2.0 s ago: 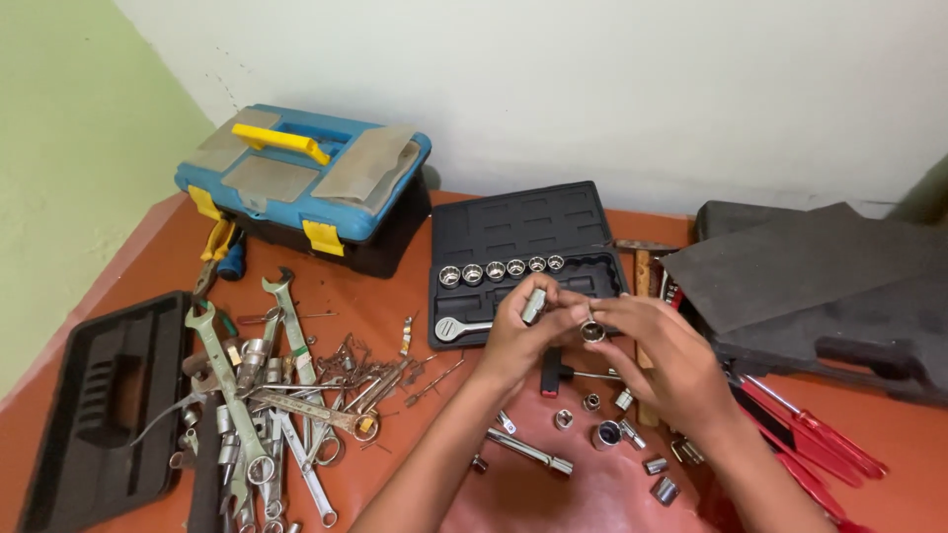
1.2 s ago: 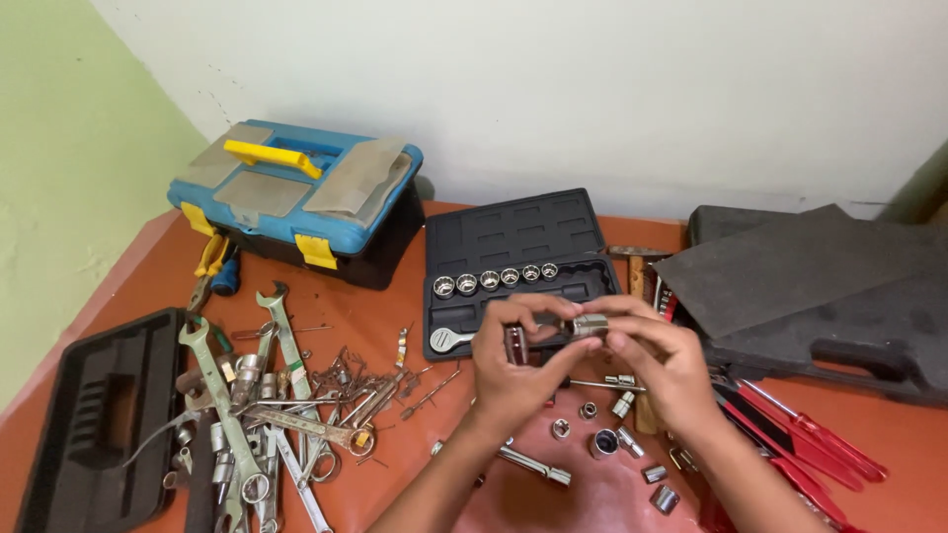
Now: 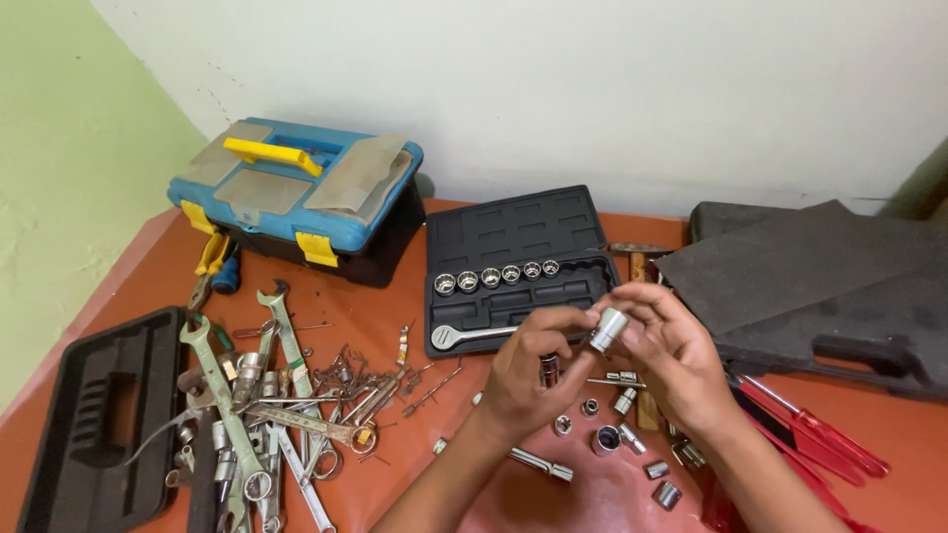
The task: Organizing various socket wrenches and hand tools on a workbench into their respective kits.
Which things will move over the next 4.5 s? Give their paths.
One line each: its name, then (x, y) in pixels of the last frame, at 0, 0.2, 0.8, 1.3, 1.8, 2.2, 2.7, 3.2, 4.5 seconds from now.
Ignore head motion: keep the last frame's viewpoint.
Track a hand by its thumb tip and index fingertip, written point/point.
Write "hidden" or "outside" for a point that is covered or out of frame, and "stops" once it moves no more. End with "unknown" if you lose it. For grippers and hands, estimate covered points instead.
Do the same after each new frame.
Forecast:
wide chrome socket: (607, 330) (609, 332) (642, 371) hidden hidden hidden hidden hidden hidden
medium chrome socket: (550, 369) (558, 377) (572, 357) (540, 390) (512, 420) (498, 414) (510, 430) (508, 430) hidden
short chrome socket: (561, 425) (561, 425) (561, 425) (561, 425) (542, 422) (542, 419) (550, 422) (549, 420) hidden
left hand: (595, 348)/(562, 341) (598, 351)/(570, 348) (598, 392)/(569, 354) (547, 408)/(540, 401) (549, 420)/(540, 410) (532, 408)/(539, 414) (547, 435)/(555, 434) (533, 423)/(548, 437) (581, 470)/(592, 426)
right hand: (630, 330)/(616, 294) (623, 325)/(613, 289) (631, 391)/(622, 356) (686, 405)/(661, 378) (648, 389)/(657, 362) (559, 450)/(534, 385) (550, 446)/(552, 396) (558, 439)/(570, 414) (674, 411)/(654, 403)

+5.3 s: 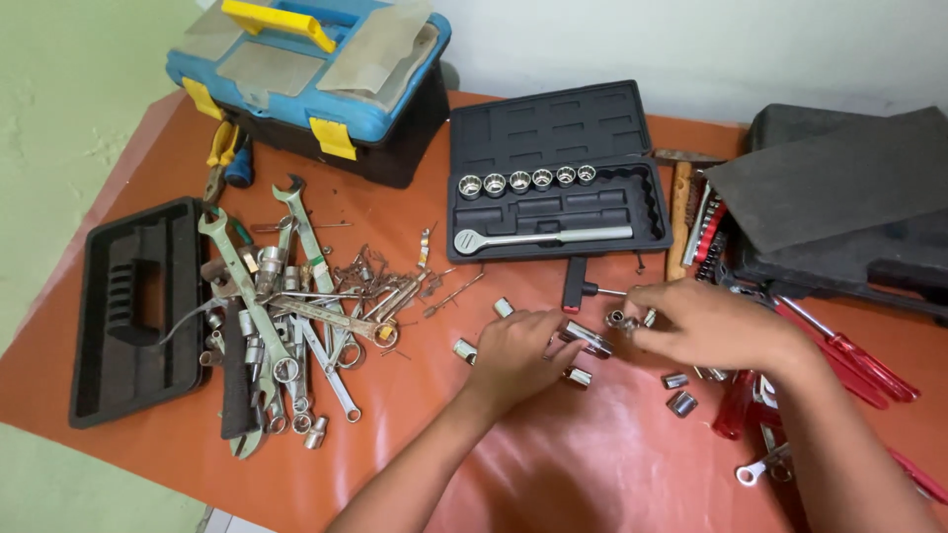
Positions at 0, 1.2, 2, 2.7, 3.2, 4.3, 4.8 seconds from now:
medium chrome socket: hidden (545, 367) (542, 351) (583, 312) (597, 260) hidden (599, 285)
slim chrome socket: (628, 324) (593, 326) (576, 312) (686, 201) (664, 179) (663, 192) (663, 192)
small chrome socket: (613, 318) (613, 318) (613, 318) (613, 318) (613, 318) (643, 296) (635, 305)
left hand: (583, 344)/(565, 322) (593, 348)/(574, 329) (584, 332)/(566, 309) (601, 321)/(602, 301) (616, 269)/(602, 259) (634, 315)/(626, 307) (634, 289)/(635, 292)
right hand: (640, 335)/(633, 322) (603, 309)/(583, 319) (592, 308)/(577, 301) (695, 204)/(695, 184) (672, 176)/(668, 160) (671, 331)/(650, 299) (657, 322)/(652, 296)

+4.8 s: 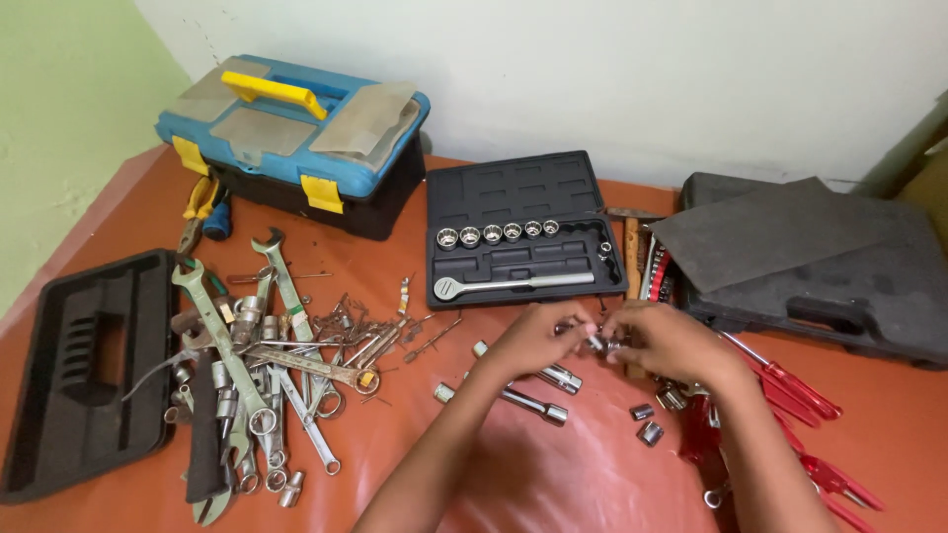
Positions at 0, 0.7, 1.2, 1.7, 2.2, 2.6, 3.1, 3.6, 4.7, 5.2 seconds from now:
small chrome socket: (594, 343) (579, 330) (606, 311) (598, 312) (605, 309) (604, 305) (609, 297) (590, 280) (586, 280) (580, 271)
grooved chrome socket: (616, 348) (631, 321) (658, 318) (660, 316) (666, 311) (664, 309) (669, 306) (644, 284) (632, 297) (652, 272)
left hand: (592, 330)/(593, 334) (582, 298)/(568, 318) (595, 324)/(597, 330) (586, 332)/(583, 321) (589, 324)/(595, 314) (589, 316)/(598, 311) (593, 316)/(600, 316) (575, 288)/(594, 302) (573, 290)/(584, 306) (570, 281)/(588, 294)
right hand: (614, 359)/(608, 337) (585, 354)/(583, 300) (601, 344)/(612, 291) (617, 317)/(609, 297) (623, 308)/(615, 290) (623, 304)/(617, 291) (626, 302)/(621, 277) (652, 278)/(628, 262) (626, 321)/(606, 276) (656, 287)/(638, 246)

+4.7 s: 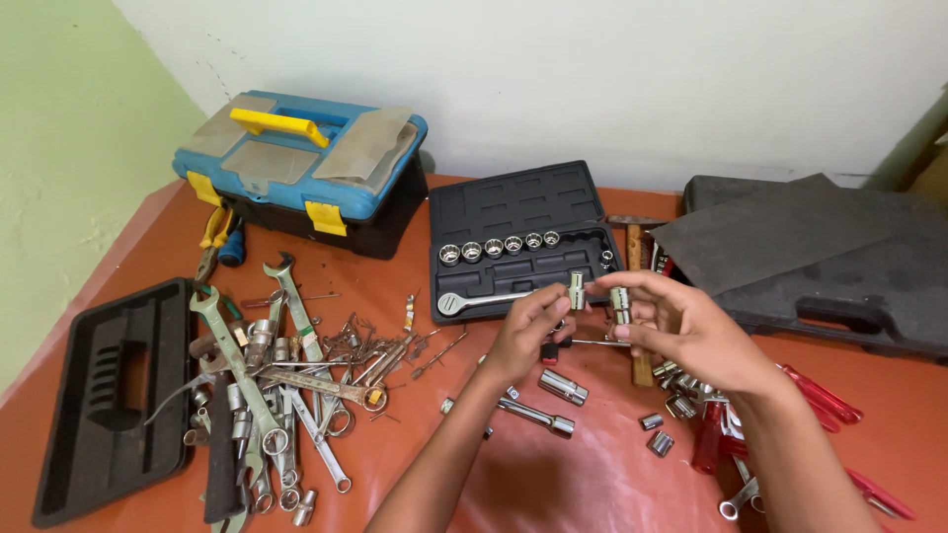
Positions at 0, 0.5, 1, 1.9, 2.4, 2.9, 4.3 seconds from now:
small chrome socket: (576, 290) (570, 281) (542, 278) (563, 285) stops
grooved chrome socket: (621, 305) (641, 278) (650, 297) (643, 267) (606, 236) hidden (601, 240)
left hand: (565, 300)/(578, 316) (562, 292)/(581, 303) (542, 290)/(549, 294) (558, 298)/(558, 296) (560, 297)/(558, 299) (561, 298)/(560, 297) (571, 305)/(571, 308)
right hand: (618, 329)/(596, 285) (648, 293)/(628, 253) (660, 305)/(658, 287) (653, 271)/(655, 253) (607, 237)/(603, 223) (605, 248)/(603, 236) (581, 307)/(563, 299)

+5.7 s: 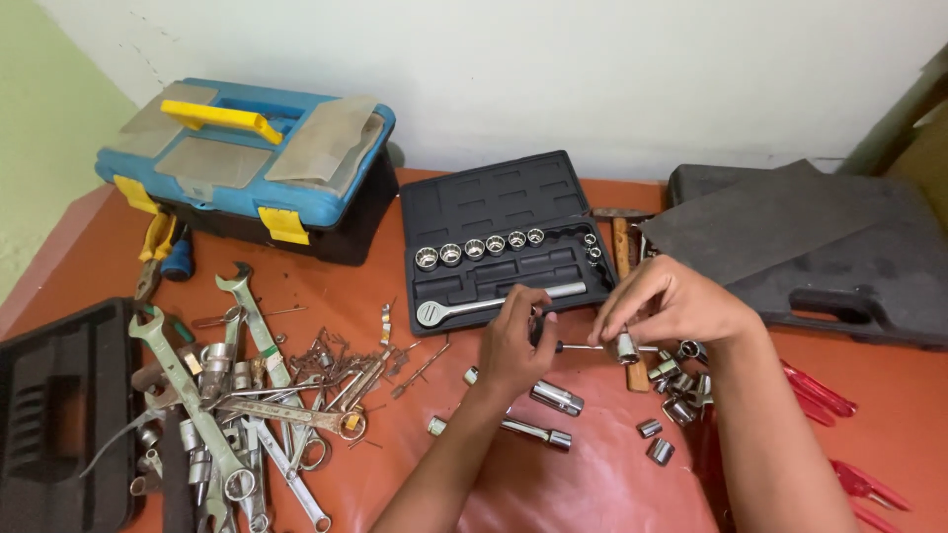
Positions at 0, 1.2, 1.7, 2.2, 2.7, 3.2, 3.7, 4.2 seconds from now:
medium chrome socket: (536, 312) (534, 327) (533, 327) (531, 327) (528, 327) (526, 327) (522, 326) (550, 306)
small chrome socket: (627, 346) (570, 302) (558, 303) (560, 302) (563, 302) (558, 296) (564, 284) (631, 319)
left hand: (552, 313)/(545, 300) (565, 315)/(545, 286) (541, 304)/(547, 297) (557, 317)/(538, 305) (566, 320)/(542, 312) (563, 311)/(553, 298) (562, 299)/(548, 297) (548, 287)/(555, 277)
right hand: (627, 340)/(607, 332) (588, 310)/(573, 290) (579, 297)/(559, 293) (570, 292)/(554, 293) (571, 291)/(555, 294) (571, 287)/(559, 292) (586, 275)/(571, 278) (639, 311)/(635, 313)

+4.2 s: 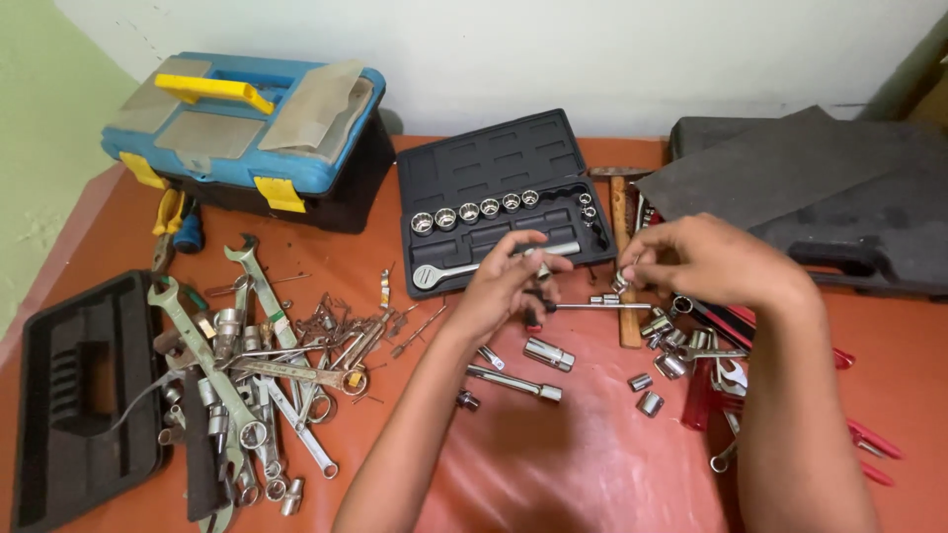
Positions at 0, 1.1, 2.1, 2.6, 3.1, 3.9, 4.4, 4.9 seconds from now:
medium chrome socket: (541, 269) (529, 275) (549, 294) (573, 310) (608, 258) (582, 172) (564, 187) (561, 189)
small chrome socket: (621, 280) (612, 372) stops
left hand: (537, 251)/(546, 241) (515, 234)/(526, 273) (548, 253)/(554, 268) (575, 282)/(569, 286) (558, 283)/(551, 274) (550, 287)/(539, 246) stops
right hand: (627, 271)/(624, 274) (595, 350)/(600, 330) (603, 303)/(593, 275) (585, 310)/(573, 293) (621, 255)/(616, 245) (590, 171)/(586, 148) (571, 188)/(558, 169) (569, 190)/(558, 169)

